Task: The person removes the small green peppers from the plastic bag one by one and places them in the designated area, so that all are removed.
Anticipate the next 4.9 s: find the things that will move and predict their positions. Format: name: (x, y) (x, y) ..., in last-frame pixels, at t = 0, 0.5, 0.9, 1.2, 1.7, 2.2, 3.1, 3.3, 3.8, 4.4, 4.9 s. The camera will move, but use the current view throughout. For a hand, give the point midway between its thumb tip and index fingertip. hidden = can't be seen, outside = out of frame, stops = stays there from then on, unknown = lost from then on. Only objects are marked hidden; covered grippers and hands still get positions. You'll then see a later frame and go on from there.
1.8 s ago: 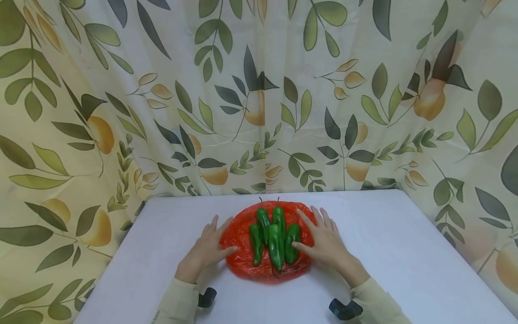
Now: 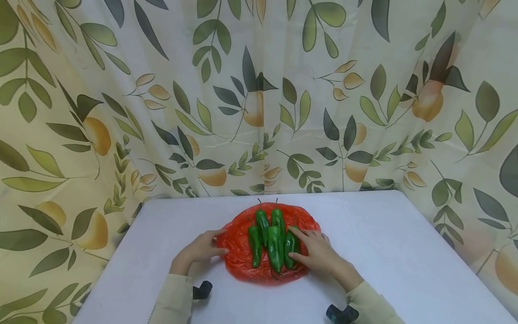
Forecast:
small green pepper: (291, 246) (292, 247) (293, 244) (296, 240) (299, 238) (302, 234) (310, 233) (311, 230) (321, 225) (330, 223) (332, 225)
right hand: (297, 241) (297, 240) (297, 236) (300, 233) (303, 230) (306, 227) (312, 225) (314, 224) (324, 217) (333, 215) (337, 214)

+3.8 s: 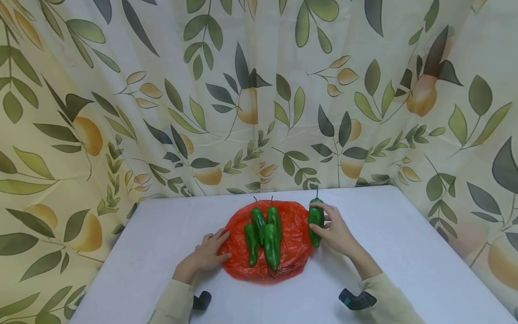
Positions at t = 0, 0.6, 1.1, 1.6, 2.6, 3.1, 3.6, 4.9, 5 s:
small green pepper: (316, 223) (324, 221) (325, 225) (327, 229) (326, 242) stops
right hand: (319, 214) (329, 212) (333, 211) (333, 218) (332, 225) (335, 217) (309, 222) (278, 252) (278, 253)

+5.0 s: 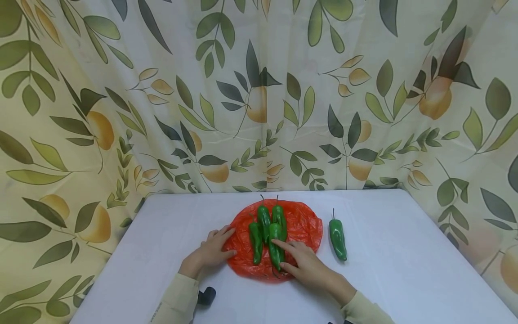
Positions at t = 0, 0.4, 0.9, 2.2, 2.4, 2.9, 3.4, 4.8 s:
small green pepper: (276, 246) (277, 245) (278, 243) (290, 228) (294, 227) (305, 219) (317, 215) (346, 224)
right hand: (283, 252) (284, 251) (285, 248) (297, 234) (301, 231) (313, 225) (322, 221) (351, 229)

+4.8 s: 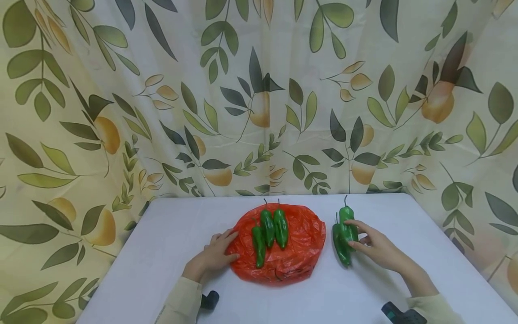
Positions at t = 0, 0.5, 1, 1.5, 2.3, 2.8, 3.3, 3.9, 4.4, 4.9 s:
small green pepper: (349, 227) (355, 237) (360, 246) (360, 247) (370, 249) stops
right hand: (354, 233) (362, 240) (364, 245) (366, 242) (370, 235) (362, 230) (335, 228) (305, 227) (290, 226) (285, 227)

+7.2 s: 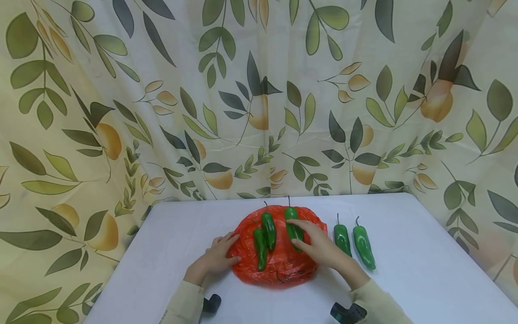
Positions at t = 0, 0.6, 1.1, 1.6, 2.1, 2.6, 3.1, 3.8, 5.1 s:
small green pepper: (294, 229) (307, 230) (324, 230) (348, 226) (368, 227) (379, 231) (384, 239) (385, 245) (381, 243)
right hand: (298, 230) (312, 232) (327, 231) (351, 229) (371, 227) (382, 229) (388, 236) (388, 240) (397, 229)

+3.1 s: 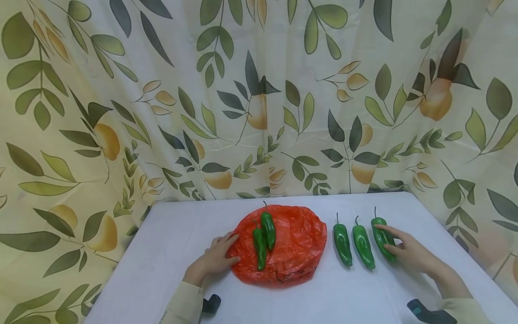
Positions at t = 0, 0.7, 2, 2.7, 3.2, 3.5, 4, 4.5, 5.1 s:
right hand: (388, 235) (388, 239) (397, 228) (393, 224) (370, 228) (349, 234) (314, 233) (289, 232) (280, 232)

